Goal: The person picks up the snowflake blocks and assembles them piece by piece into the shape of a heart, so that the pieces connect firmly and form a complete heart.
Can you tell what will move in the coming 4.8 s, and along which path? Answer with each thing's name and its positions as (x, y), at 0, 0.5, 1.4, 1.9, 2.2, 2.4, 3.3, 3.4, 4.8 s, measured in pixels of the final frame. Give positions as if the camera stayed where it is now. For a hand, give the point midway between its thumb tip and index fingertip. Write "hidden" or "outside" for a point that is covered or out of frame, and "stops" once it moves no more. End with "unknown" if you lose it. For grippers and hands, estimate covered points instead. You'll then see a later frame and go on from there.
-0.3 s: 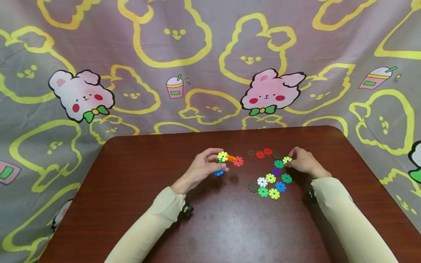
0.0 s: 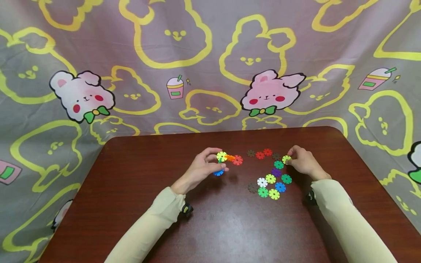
interlocked multicolored snowflake block chain: (229, 158) (228, 156) (226, 153) (225, 154) (225, 156) (224, 156) (225, 159) (225, 159) (220, 161)
yellow snowflake block: (286, 159) (270, 152) (242, 159) (241, 158) (239, 158) (237, 159) (237, 159) (237, 160) (231, 164)
right hand: (288, 159) (271, 153) (242, 162) (241, 161) (239, 161) (238, 162) (238, 162) (238, 163) (263, 152)

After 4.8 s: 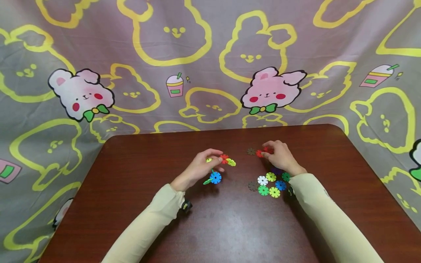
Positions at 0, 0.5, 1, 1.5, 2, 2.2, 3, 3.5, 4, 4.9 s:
yellow snowflake block: (231, 162) (231, 162) (232, 163) (229, 157) stops
red snowflake block: (260, 153) (259, 154) (260, 158) (252, 158) (248, 157) (246, 158) (239, 158) stops
right hand: (263, 150) (261, 155) (262, 159) (255, 157) (252, 158) (250, 158) (242, 158) stops

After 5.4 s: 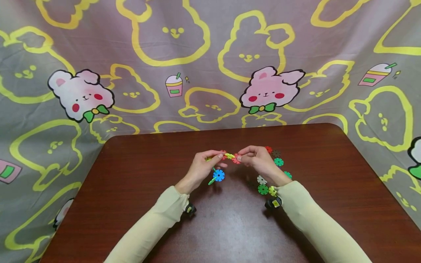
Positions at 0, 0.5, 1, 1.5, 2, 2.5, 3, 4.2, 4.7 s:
left hand: (225, 154) (224, 156) (222, 153) (220, 152) (217, 152) stops
right hand: (238, 156) (237, 156) (236, 154) (248, 145) (256, 148) (252, 152) (252, 155) (251, 155) (246, 155)

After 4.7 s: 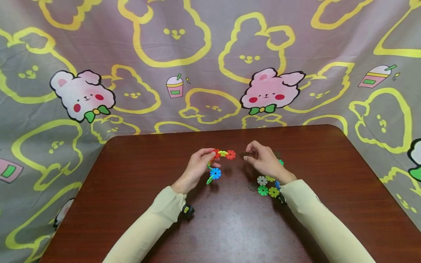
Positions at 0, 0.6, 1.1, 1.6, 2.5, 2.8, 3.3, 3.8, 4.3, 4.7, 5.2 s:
brown snowflake block: (243, 156) (240, 157) (239, 157) (238, 157) (236, 155) (237, 156) (236, 157) (234, 158) (234, 156) (235, 154) (237, 154)
right hand: (246, 156) (242, 158) (241, 159) (240, 159) (239, 158) (239, 158) (237, 160) (235, 160) (235, 158) stops

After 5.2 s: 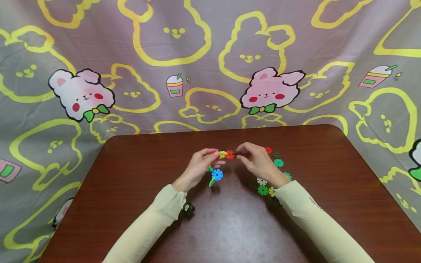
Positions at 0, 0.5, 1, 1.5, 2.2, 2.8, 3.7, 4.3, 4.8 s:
red snowflake block: (268, 150) (268, 150) (268, 150) (267, 150) (267, 152) (268, 154) (262, 151) (248, 152) (243, 154)
right hand: (236, 156) (250, 145) (268, 146) (267, 150) (267, 153) (269, 156) (262, 150) (249, 151) (244, 153)

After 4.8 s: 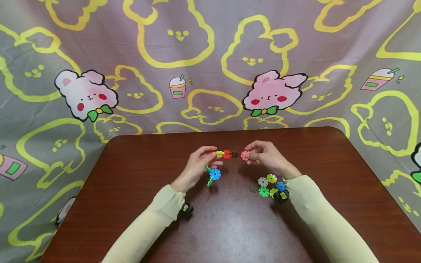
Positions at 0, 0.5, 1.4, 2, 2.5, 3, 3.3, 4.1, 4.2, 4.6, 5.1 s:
right hand: (245, 154) (244, 155) (240, 154) (241, 154) (245, 149) (267, 145) (279, 150) (280, 159) (280, 159) (281, 158) (280, 153)

